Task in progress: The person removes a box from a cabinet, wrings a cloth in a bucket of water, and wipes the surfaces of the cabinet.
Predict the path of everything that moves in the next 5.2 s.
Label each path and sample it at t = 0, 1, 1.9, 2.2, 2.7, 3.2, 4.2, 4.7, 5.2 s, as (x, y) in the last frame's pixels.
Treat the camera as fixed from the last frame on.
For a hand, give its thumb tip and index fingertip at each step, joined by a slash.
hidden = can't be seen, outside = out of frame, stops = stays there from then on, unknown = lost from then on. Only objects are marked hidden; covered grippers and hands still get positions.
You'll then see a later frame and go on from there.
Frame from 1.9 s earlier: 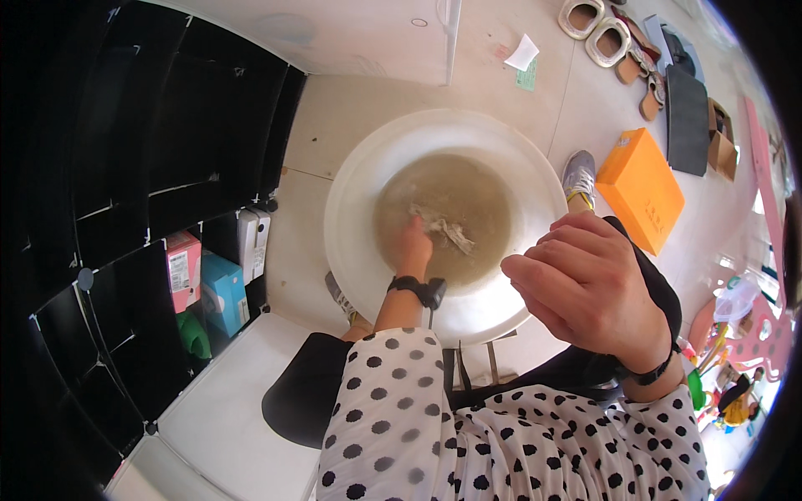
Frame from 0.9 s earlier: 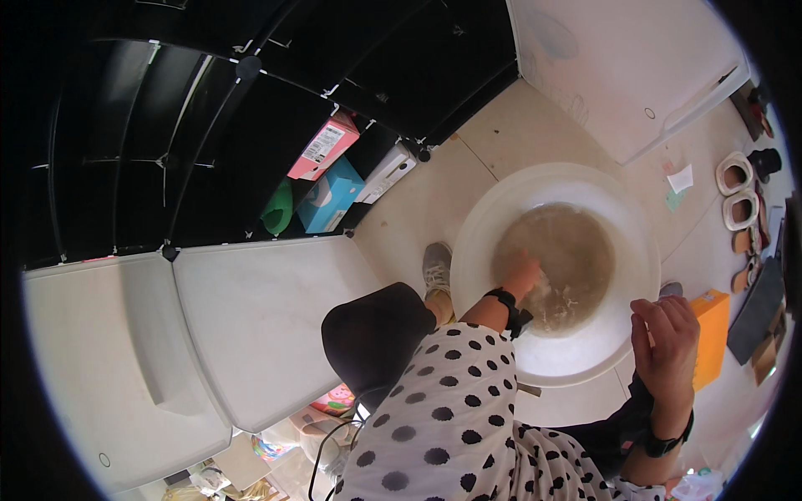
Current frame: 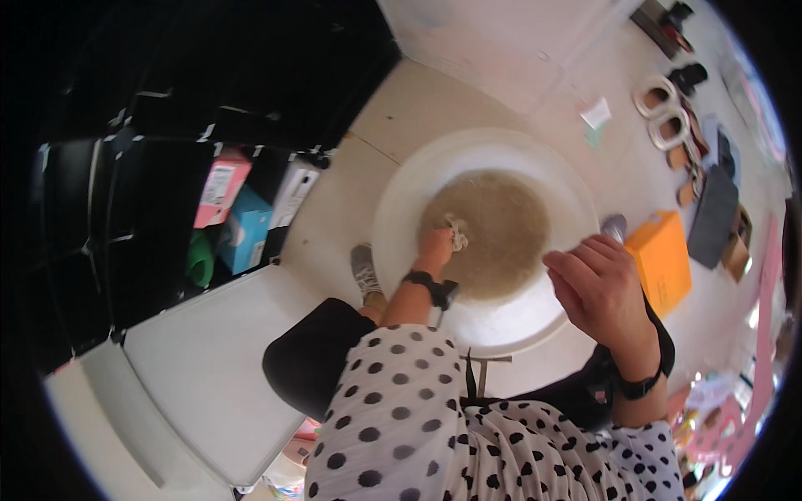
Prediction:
beige cleaning cloth: (457, 234) (459, 217) (507, 257) (507, 264) (525, 270) (518, 256) (527, 235) (527, 235) (525, 191)
left hand: (458, 235)/(458, 237) (456, 229)/(456, 210) (505, 232)/(506, 247) (513, 239)/(514, 254) (532, 252)/(526, 268) (523, 238)/(516, 254) (524, 239)/(522, 233) (509, 233)/(511, 238) (510, 208)/(510, 214)
right hand: (563, 276)/(564, 265) (565, 278)/(565, 265) (583, 243)/(582, 239) (600, 228)/(598, 224) (609, 220)/(608, 216) (605, 215)/(606, 211) (623, 220)/(623, 216) stops

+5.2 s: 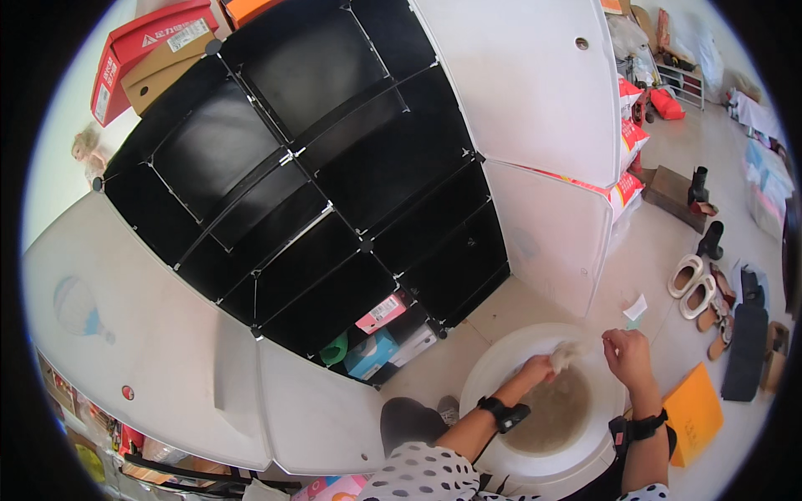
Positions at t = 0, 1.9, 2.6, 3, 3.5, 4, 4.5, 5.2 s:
beige cleaning cloth: (565, 357) (312, 310) (364, 296) (304, 325) (325, 264) (386, 278) (344, 304) hidden
left hand: (555, 368)/(555, 374) (323, 316)/(321, 308) (371, 307)/(368, 294) (299, 320)/(291, 314) (336, 274)/(331, 267) (384, 288)/(379, 269) (329, 300)/(320, 291) (312, 301)/(307, 295)
right hand: (607, 343)/(606, 341) (583, 344)/(579, 341) (581, 340)/(578, 337) (592, 354)/(589, 351) (593, 355)/(589, 353) (586, 354)/(582, 352) unknown

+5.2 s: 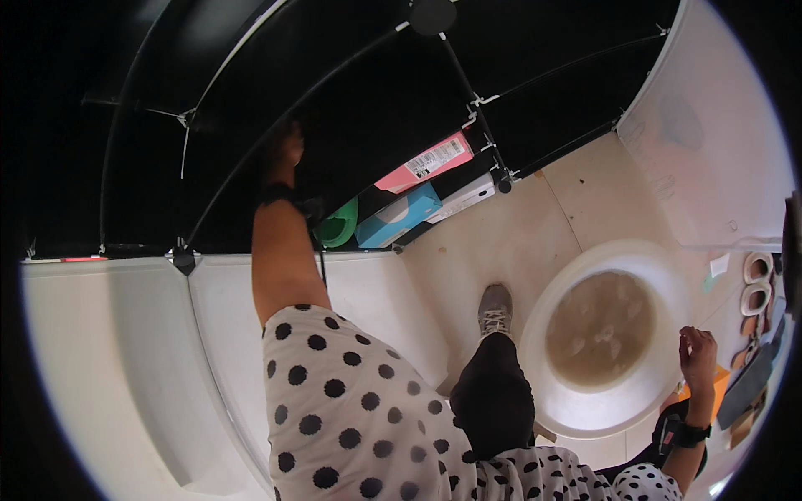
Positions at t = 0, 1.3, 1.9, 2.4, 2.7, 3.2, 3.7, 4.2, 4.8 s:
beige cleaning cloth: hidden hidden (432, 81) (354, 151) (427, 208) (359, 192) (315, 178) (350, 194) (376, 239)
black plastic shelf panel: (341, 144) (341, 144) (341, 144) (341, 144) (341, 144) (330, 156) (314, 116) (342, 131) (339, 142)
left hand: (302, 125)/(294, 116) (269, 142)/(263, 135) (441, 93)/(433, 81) (380, 157)/(372, 156) (397, 188)/(410, 190) (327, 180)/(349, 171) (287, 165)/(304, 153) (322, 179)/(340, 174) (330, 198)/(365, 201)
right hand: (688, 338)/(687, 335) (678, 341)/(678, 340) (678, 340)/(678, 336) (682, 347)/(681, 343) (680, 342)/(679, 338) (674, 344)/(673, 339) stops

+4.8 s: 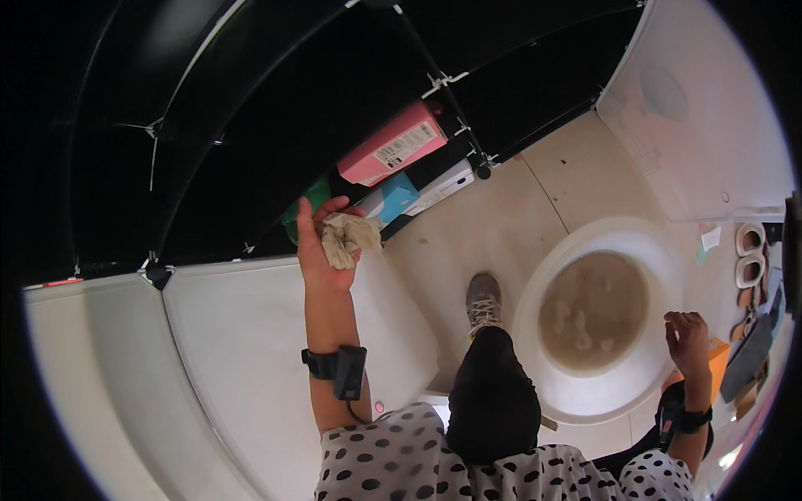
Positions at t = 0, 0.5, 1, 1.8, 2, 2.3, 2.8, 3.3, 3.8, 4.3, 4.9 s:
beige cleaning cloth: (348, 237) (254, 129) (352, 79) (400, 73) (351, 48) (248, 120) (268, 116) (273, 131) (278, 147) (286, 167) (492, 178)
left hand: (297, 198)/(334, 199) (258, 128)/(255, 123) (338, 96)/(345, 68) (391, 89)/(393, 61) (345, 56)/(347, 41) (260, 103)/(258, 90) (256, 127)/(259, 105) (236, 129)/(228, 120) (353, 25)/(345, 14) (296, 175)/(290, 154) (491, 183)/(495, 148)

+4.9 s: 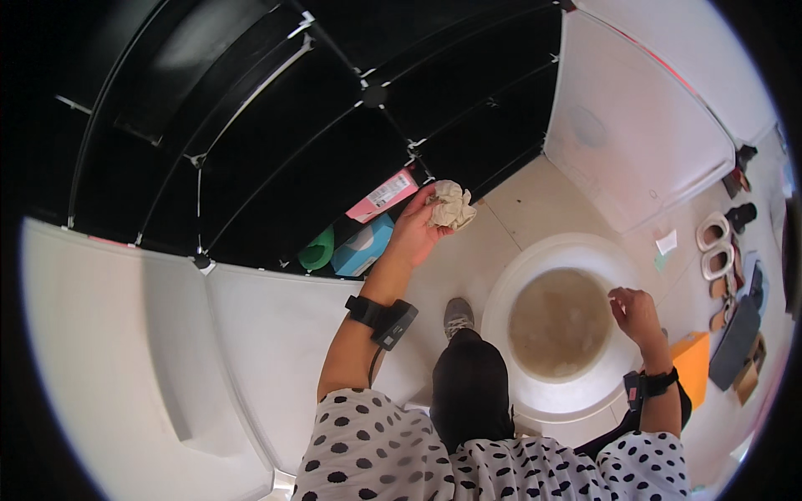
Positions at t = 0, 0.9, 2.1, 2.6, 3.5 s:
beige cleaning cloth: (450, 205) (616, 289) (622, 289) (619, 290) (488, 234)
left hand: (449, 209)/(451, 186) (313, 220)/(322, 217) (305, 218)/(313, 216) (309, 221)/(317, 219) (300, 223)/(309, 218)
right hand: (615, 304)/(614, 296) (630, 272)/(621, 274) (636, 274)/(626, 273) (632, 272)/(623, 273) (477, 213)/(465, 207)

